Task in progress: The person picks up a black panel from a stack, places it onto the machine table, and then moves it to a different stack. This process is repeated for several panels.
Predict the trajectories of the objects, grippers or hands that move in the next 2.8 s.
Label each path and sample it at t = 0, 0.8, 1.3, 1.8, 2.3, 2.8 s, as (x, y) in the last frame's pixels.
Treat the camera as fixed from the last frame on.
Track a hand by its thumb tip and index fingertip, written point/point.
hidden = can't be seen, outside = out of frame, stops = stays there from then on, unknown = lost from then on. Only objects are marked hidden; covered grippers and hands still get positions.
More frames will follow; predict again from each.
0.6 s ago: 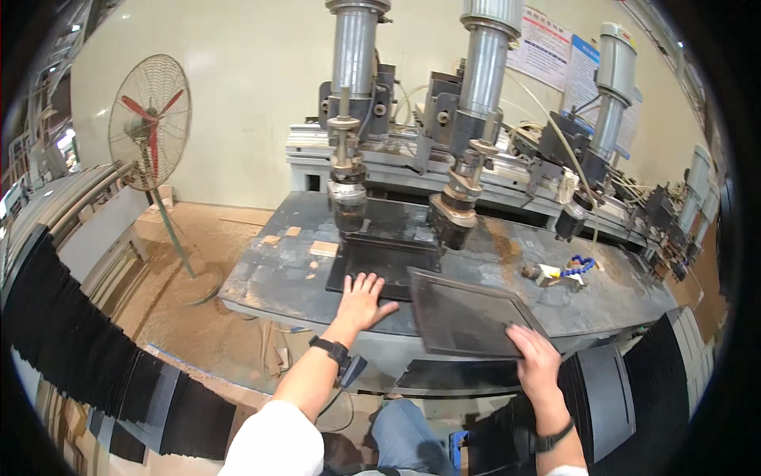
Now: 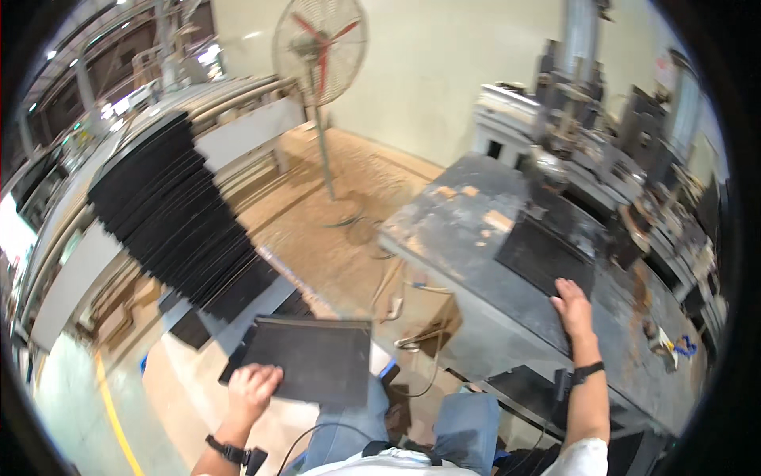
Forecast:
black panel: (304, 361) (260, 313) (254, 307) (254, 307) hidden hidden
black panel: (545, 258) (546, 265) (543, 268) (369, 370) (241, 303) (256, 304)
black panel: hidden hidden (612, 346) (548, 261) stops
left hand: (273, 384)/(279, 373) (316, 320)/(313, 297) (541, 316)/(541, 280) (317, 382)/(332, 375) (261, 333)/(252, 308) (428, 313)/(441, 289)

